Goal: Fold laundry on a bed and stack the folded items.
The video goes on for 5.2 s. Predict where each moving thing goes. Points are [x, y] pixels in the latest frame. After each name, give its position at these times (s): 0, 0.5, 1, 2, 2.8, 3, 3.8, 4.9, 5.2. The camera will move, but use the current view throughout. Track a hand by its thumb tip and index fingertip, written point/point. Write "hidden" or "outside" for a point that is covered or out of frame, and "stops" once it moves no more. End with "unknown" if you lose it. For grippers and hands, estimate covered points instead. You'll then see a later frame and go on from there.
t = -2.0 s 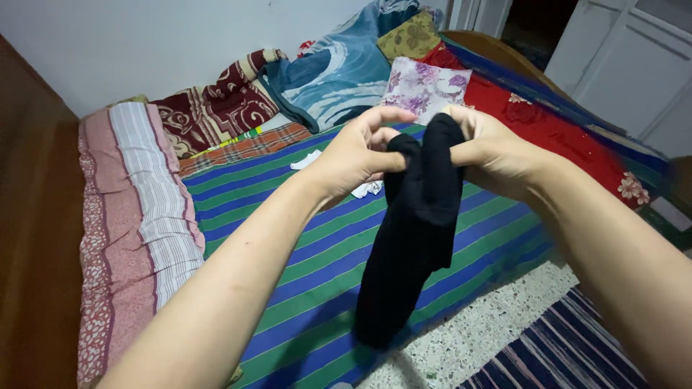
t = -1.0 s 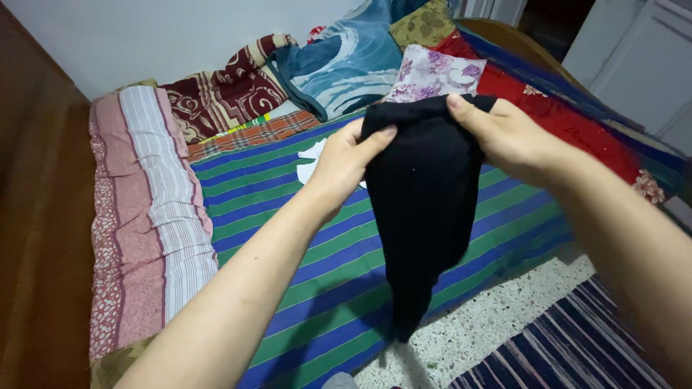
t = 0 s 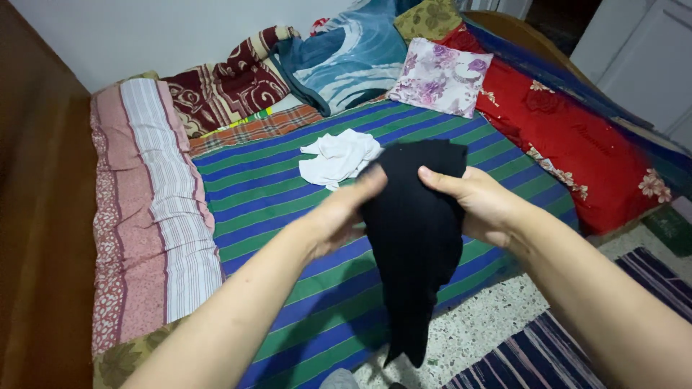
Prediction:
black leggings: [414, 227] [408, 232] [406, 290] [399, 218] [415, 236] [409, 233] [394, 238] [414, 263] [418, 260]
left hand: [375, 173]/[394, 181] [398, 213]/[401, 210] [415, 232]/[412, 229] [323, 177]/[396, 184] [371, 172]/[380, 183] [378, 185]/[384, 199] [403, 211]/[394, 207] [364, 186]/[409, 213] [381, 214]/[406, 226]
right hand: [421, 172]/[403, 177] [425, 186]/[477, 141] [397, 262]/[391, 248] [424, 184]/[396, 194] [402, 210]/[398, 212] [412, 201]/[399, 205] [418, 194]/[415, 199] [441, 205]/[417, 211] [430, 195]/[418, 214]

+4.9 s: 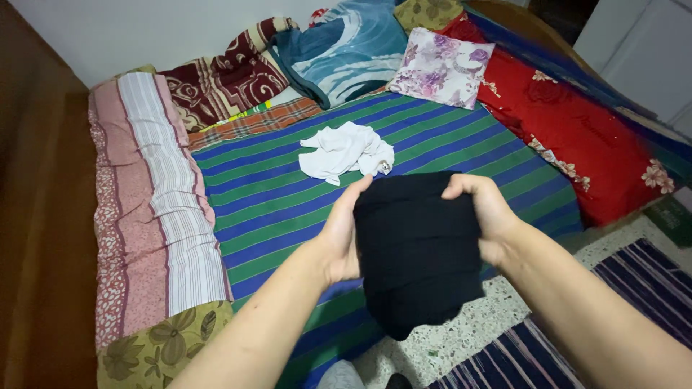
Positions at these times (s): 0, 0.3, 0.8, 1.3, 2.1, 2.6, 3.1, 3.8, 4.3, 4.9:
black leggings: [418, 251] [422, 247] [399, 225] [391, 245] outside outside hidden hidden hidden hidden
left hand: [368, 174]/[414, 201] [386, 201]/[410, 215] [356, 206]/[373, 203] [355, 250]/[370, 244] outside outside unknown
right hand: [446, 192]/[421, 198] [435, 183]/[422, 202] [474, 216]/[408, 238] [410, 216]/[390, 229] [178, 348]/[173, 358] outside unknown

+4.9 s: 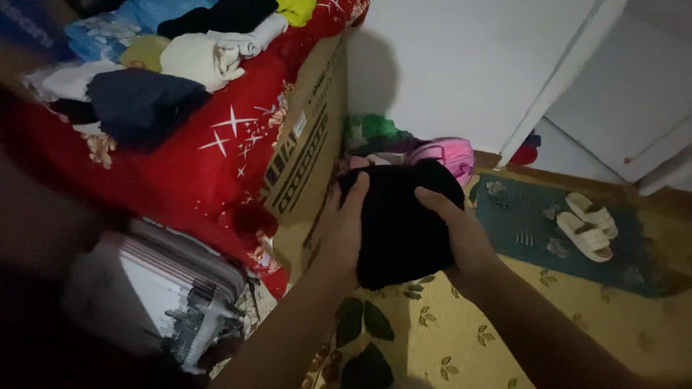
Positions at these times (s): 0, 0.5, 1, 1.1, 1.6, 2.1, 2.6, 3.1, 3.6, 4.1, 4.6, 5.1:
black leggings: [404, 224] [415, 104] [423, 21] [417, 24] [377, 11] outside outside outside outside stops
left hand: [361, 175]/[357, 177] [374, 63]/[393, 85] [410, 4]/outside [413, 4]/outside outside/[364, 15] outside outside outside outside outside [346, 4]/outside [327, 26]/[308, 21]
right hand: [428, 194]/[415, 204] [428, 68]/[416, 87] outside/[421, 21] outside/[416, 19] outside outside outside outside outside outside outside [316, 13]/outside

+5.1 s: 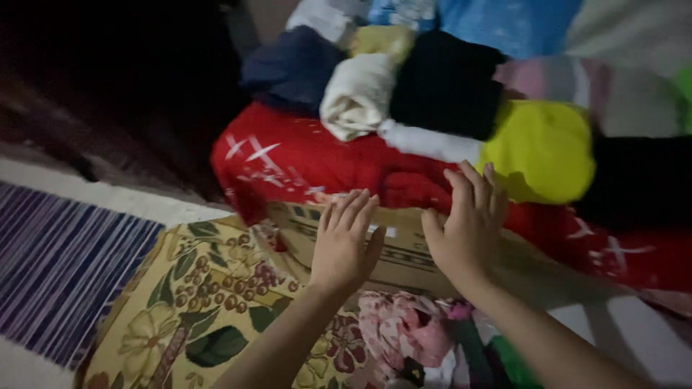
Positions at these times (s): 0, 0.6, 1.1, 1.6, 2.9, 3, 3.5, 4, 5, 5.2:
left hand: [381, 230]/[373, 196] [50, 323]/[29, 299] outside outside outside outside outside outside outside outside
right hand: [432, 206]/[450, 173] [125, 288]/[130, 252] outside outside outside outside outside outside outside outside

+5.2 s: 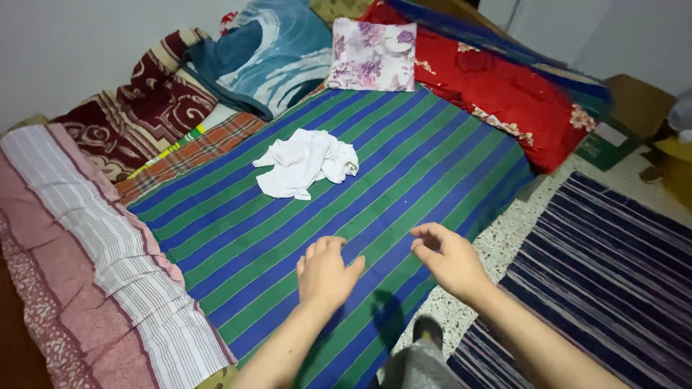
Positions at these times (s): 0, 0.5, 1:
left hand: [362, 260]/[342, 242] [367, 169]/[351, 164] [368, 151]/[352, 148]
right hand: [414, 246]/[415, 230] [410, 151]/[407, 150] [405, 131]/[401, 131]

